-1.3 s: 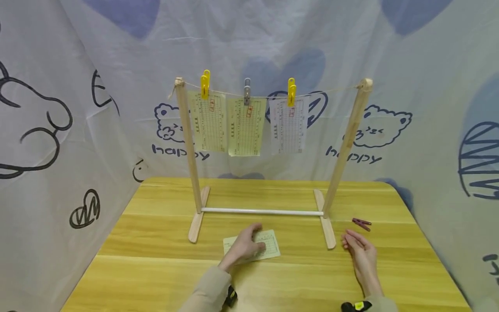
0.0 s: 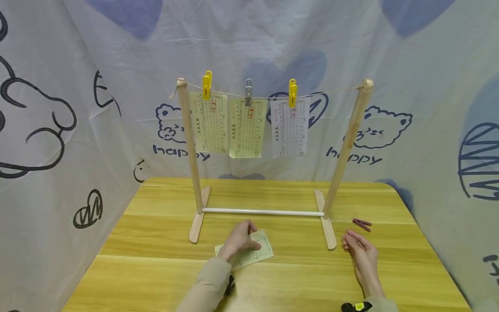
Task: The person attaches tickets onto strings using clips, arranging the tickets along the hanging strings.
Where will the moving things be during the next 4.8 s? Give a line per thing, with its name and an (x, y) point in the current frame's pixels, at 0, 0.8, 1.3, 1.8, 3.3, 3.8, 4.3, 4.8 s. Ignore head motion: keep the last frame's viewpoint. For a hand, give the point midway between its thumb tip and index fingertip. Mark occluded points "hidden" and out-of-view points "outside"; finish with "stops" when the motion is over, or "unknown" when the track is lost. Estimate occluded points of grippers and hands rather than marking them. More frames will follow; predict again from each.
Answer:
pale yellow paper ticket: (246, 250) (247, 254) (248, 254) (248, 253) (248, 254) (249, 253) (254, 253) (265, 243)
maroon clothespin: (362, 224) (361, 224) (357, 225) (352, 230) (354, 231) (357, 230) (357, 223) (356, 213)
left hand: (256, 235) (254, 232) (254, 232) (253, 232) (253, 232) (253, 231) (256, 229) (264, 219)
right hand: (339, 227) (356, 224) (348, 229) (348, 232) (354, 226) (359, 221) (358, 213) (358, 203)

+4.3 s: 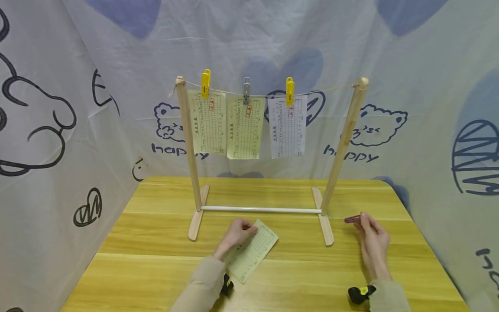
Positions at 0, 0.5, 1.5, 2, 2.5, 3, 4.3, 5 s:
pale yellow paper ticket: (253, 250) (263, 240) (289, 210) (303, 197) (307, 182) (313, 172) (320, 142) (326, 134)
maroon clothespin: (354, 219) (353, 209) (351, 183) (351, 165) (356, 146) (360, 130) (358, 85) (344, 76)
left hand: (255, 226) (262, 216) (278, 194) (285, 183) (289, 167) (294, 154) (302, 127) (307, 117)
right hand: (355, 210) (354, 200) (352, 174) (352, 157) (356, 139) (360, 121) (354, 79) (340, 67)

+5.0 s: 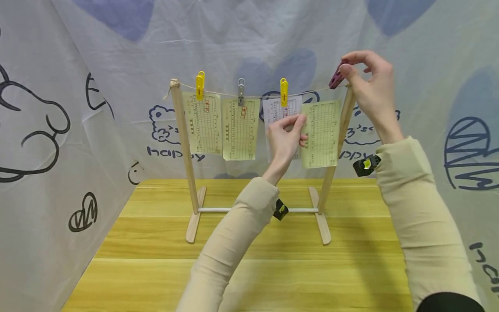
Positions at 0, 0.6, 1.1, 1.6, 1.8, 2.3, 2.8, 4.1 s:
maroon clothespin: (338, 76) (333, 78) (330, 81) (329, 82) (329, 84) (328, 88) (326, 89) (324, 91)
right hand: (333, 67) (328, 67) (323, 69) (321, 72) (322, 73) (320, 77) (317, 78) (316, 79)

